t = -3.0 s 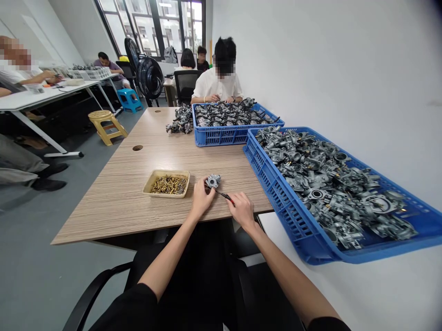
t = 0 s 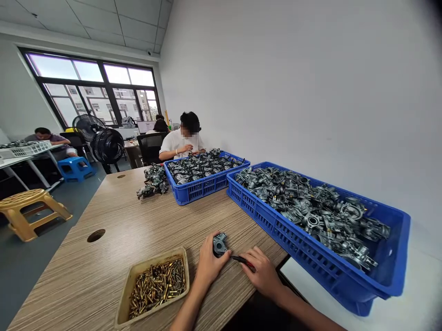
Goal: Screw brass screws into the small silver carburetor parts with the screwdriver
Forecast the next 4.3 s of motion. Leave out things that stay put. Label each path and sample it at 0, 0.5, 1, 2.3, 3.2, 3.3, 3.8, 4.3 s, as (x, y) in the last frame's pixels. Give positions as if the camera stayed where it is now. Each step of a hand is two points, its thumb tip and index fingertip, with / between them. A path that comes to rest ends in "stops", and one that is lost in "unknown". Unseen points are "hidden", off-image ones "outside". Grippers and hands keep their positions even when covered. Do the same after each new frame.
small silver carburetor part: (220, 244) (211, 240) (210, 237) stops
red-handled screwdriver: (240, 259) (239, 258) (241, 251) (241, 245) stops
black wristwatch: hidden hidden hidden outside (432, 296) (435, 299) (436, 298) (430, 294)
left hand: (227, 250)/(221, 233) (219, 238)/(212, 233) (199, 233)/(206, 237) (209, 235)/(202, 240) stops
right hand: (244, 261)/(237, 258) (242, 261)/(237, 256) (243, 255)/(240, 251) outside (401, 287)/(429, 297) (403, 288)/(433, 299) (403, 289)/(433, 299) (405, 288)/(426, 294)

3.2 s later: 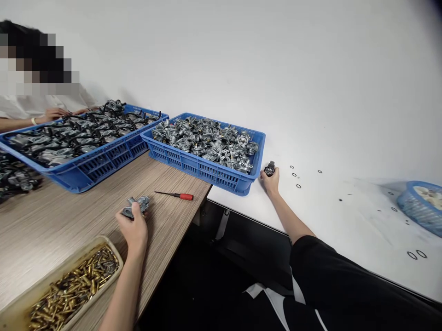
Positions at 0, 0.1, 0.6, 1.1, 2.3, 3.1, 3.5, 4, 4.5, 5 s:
left hand: (136, 204)/(132, 211) (137, 204)/(132, 211) (136, 204)/(132, 211) (136, 203)/(132, 211) (126, 205)/(137, 207) (138, 202)/(133, 204) (139, 202)/(134, 204) (140, 202)/(134, 204) (148, 206)/(134, 203) (148, 205)/(136, 202)
right hand: (261, 171)/(269, 170) (262, 171)/(270, 170) (262, 172)/(270, 170) (263, 171)/(269, 169) (182, 191)/(181, 192) (180, 196)/(179, 202) (181, 198)/(177, 199) stops

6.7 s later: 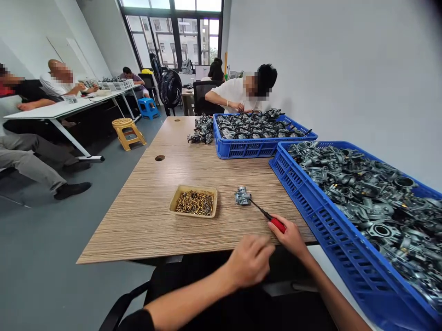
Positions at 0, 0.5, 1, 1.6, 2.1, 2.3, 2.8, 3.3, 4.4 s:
smartphone: hidden hidden hidden (220, 294) (225, 279) (219, 277) hidden hidden (219, 281)
left hand: (262, 260)/(275, 245) (210, 295)/(217, 281) (221, 310)/(221, 284) (222, 291)/(228, 284) (227, 282)/(229, 277) (219, 277)/(224, 271) unknown

